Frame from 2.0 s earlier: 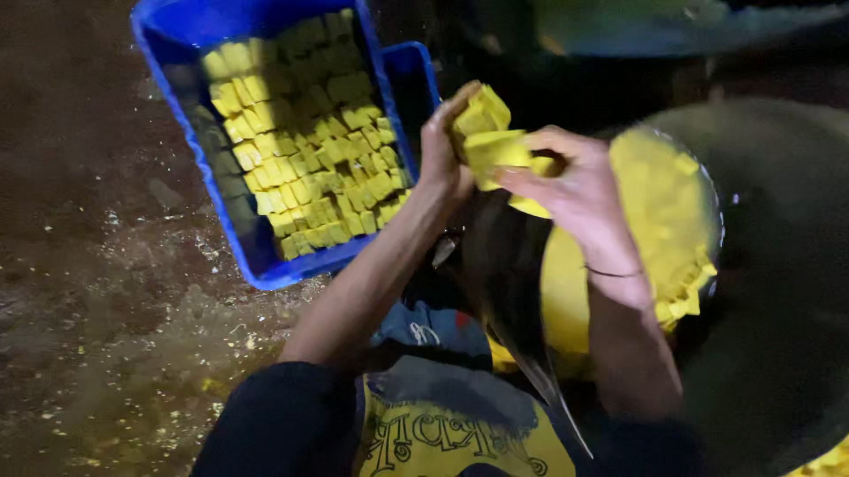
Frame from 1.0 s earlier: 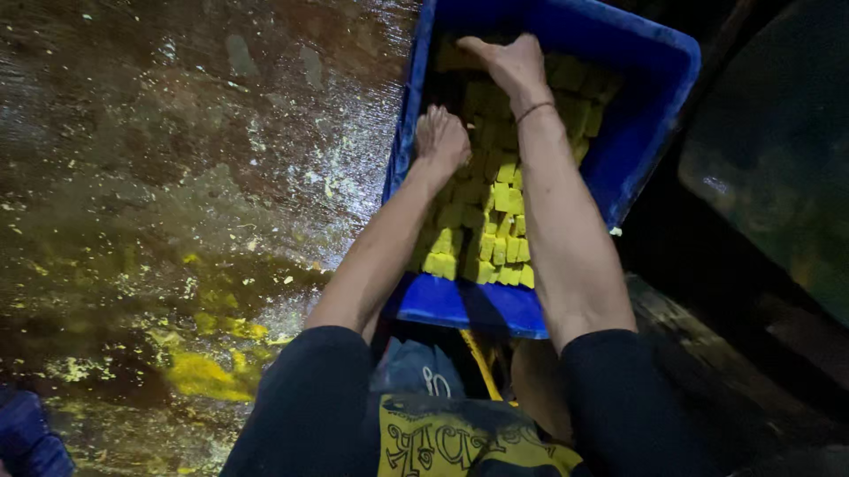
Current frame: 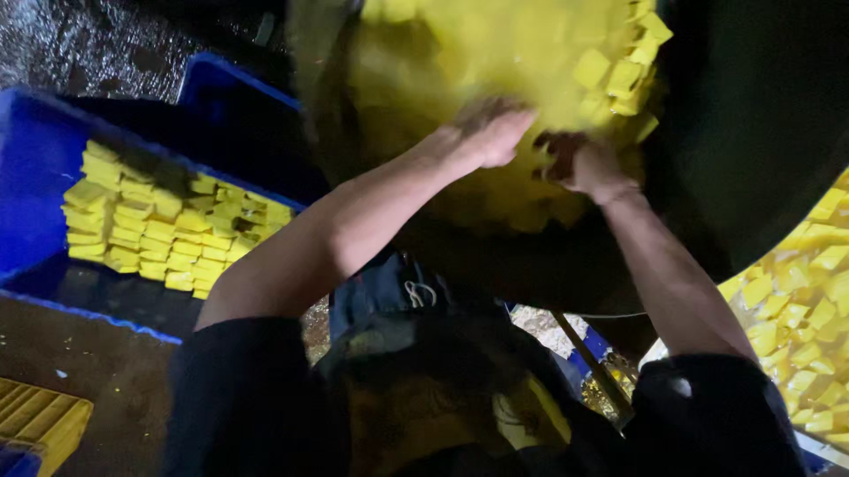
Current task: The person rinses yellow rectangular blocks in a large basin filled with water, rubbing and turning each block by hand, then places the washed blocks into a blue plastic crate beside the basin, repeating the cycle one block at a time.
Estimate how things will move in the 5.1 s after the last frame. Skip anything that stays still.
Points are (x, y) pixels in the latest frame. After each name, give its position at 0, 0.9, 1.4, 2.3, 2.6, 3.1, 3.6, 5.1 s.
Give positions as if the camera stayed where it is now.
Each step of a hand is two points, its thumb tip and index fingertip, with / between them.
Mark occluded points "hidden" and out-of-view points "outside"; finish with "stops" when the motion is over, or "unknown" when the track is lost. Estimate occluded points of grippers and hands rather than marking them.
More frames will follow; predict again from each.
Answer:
stack of yellow blocks: hidden hidden (460, 16) outside outside (304, 1) (285, 168) hidden
left hand: (506, 129)/(535, 100) (432, 34)/(436, 13) outside outside outside (243, 25)/outside (259, 168)/(260, 122) (473, 49)/(453, 6)
right hand: (525, 168)/(525, 134) (456, 34)/(470, 2) (519, 2)/(503, 14) outside (443, 24)/outside (407, 111)/(412, 99) (292, 208)/(267, 175) (512, 124)/(516, 81)

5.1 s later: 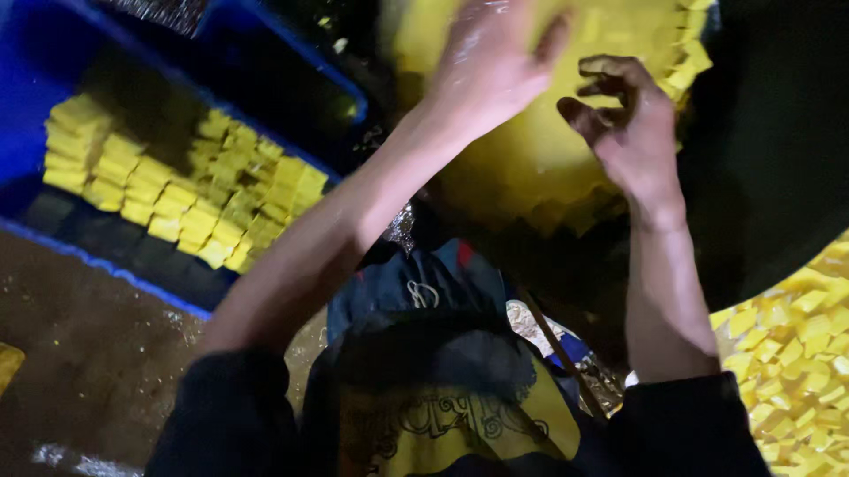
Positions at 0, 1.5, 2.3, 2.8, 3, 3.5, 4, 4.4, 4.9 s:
stack of yellow blocks: hidden (549, 29) outside (476, 5) (432, 20) (300, 68) (331, 178) (270, 222) (285, 238)
left hand: (548, 30)/outside outside outside unknown
right hand: (565, 117)/(578, 74) (601, 25)/(596, 22) (573, 32)/(574, 15) (497, 81)/(512, 84) (436, 144)/(449, 134) (509, 115)/(489, 85) (321, 209)/(298, 163) (247, 244)/(249, 233) (255, 248)/(262, 222)

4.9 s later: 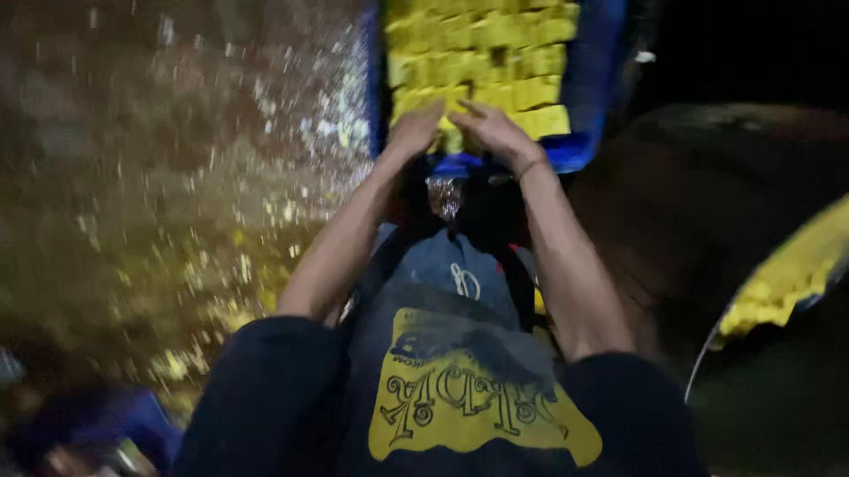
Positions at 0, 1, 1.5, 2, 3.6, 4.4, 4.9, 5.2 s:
stack of yellow blocks: hidden hidden hidden (722, 236) (809, 153) (601, 163) (516, 84) (509, 105)
left hand: (456, 111)/(456, 83) (596, 313)/(609, 303) (668, 268)/(678, 254) (749, 242)/(754, 225) (827, 114)/(822, 82) (594, 121)/(621, 109) (483, 34)/(502, 67) (502, 67)/(511, 82)
right hand: (441, 116)/(450, 99) (607, 314)/(609, 309) (718, 265)/(734, 256) (742, 277)/(746, 265) (635, 237)/(627, 224) (611, 195)/(672, 125) (477, 88)/(516, 54) (508, 79)/(526, 66)

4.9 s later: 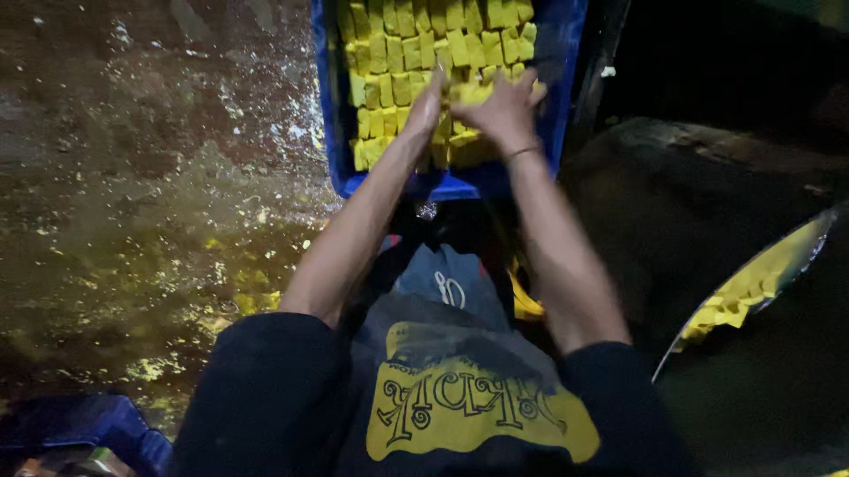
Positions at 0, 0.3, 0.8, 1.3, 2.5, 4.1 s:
stack of yellow blocks: (486, 101) (480, 121) hidden hidden hidden hidden
stack of yellow blocks: hidden hidden hidden hidden (730, 253) (810, 184)
left hand: (450, 50)/(473, 80) (472, 82)/(482, 94) (748, 298)/(784, 271) (581, 290)/(590, 280) (744, 221)/(741, 222) (829, 185)/(827, 127)
right hand: (446, 108)/(485, 70) (477, 97)/(496, 82) (728, 353)/(750, 334) (608, 285)/(606, 282) (758, 275)/(769, 258) (652, 202)/(644, 201)

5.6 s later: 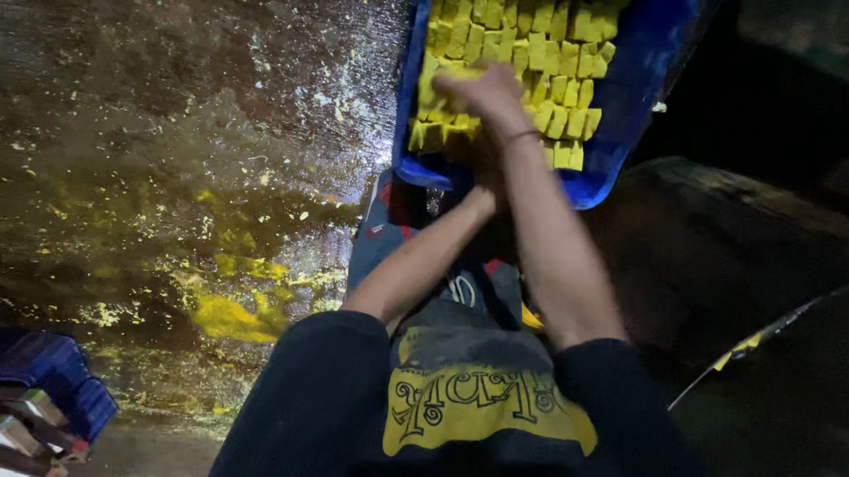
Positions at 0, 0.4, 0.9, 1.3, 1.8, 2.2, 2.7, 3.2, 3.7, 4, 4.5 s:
stack of yellow blocks: (458, 90) (476, 125) hidden hidden hidden hidden hidden hidden hidden hidden hidden
stack of yellow blocks: hidden hidden hidden hidden hidden hidden (702, 296) (722, 284) (846, 244) outside (755, 182)
left hand: (537, 161)/(504, 124) (483, 164)/(472, 141) (706, 347)/(734, 346) (592, 290)/(602, 286) (669, 311)/(674, 304) (661, 319)/(659, 309) (725, 295)/(722, 293) (756, 270)/(750, 270) outside outside (762, 163)/(788, 147)
right hand: (439, 78)/(460, 67) (476, 110)/(481, 93) (679, 360)/(695, 353) (584, 305)/(592, 300) (724, 305)/(717, 308) (782, 272)/(799, 272) (713, 338)/(729, 335) (763, 293)/(791, 291) (810, 260)/(816, 244) (792, 195)/(801, 185) (798, 303)/(822, 277)

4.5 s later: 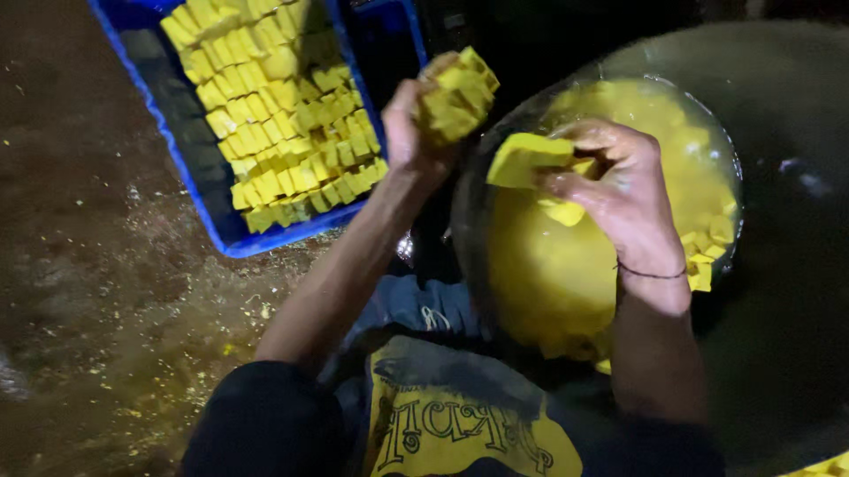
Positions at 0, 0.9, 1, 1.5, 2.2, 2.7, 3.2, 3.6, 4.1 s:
stack of yellow blocks: (456, 98) (262, 134) (261, 152) hidden hidden hidden hidden hidden hidden
stack of yellow blocks: hidden hidden hidden hidden hidden hidden hidden (604, 188) (637, 213)
left hand: (430, 82)/(459, 56) (314, 193)/(287, 167) (325, 220)/(312, 208) (317, 163)/(263, 138) (531, 222)/(544, 217) (595, 179)/(608, 176) (587, 171)/(592, 158) (615, 155)/(618, 155) (650, 169)/(659, 173)
right hand: (537, 173)/(539, 138) (233, 143)/(260, 126) (228, 160)/(261, 131) (311, 174)/(319, 137) (528, 248)/(552, 236) (613, 199)/(609, 200) (628, 147)/(637, 133) (664, 207)/(655, 201) (670, 184)/(680, 178)

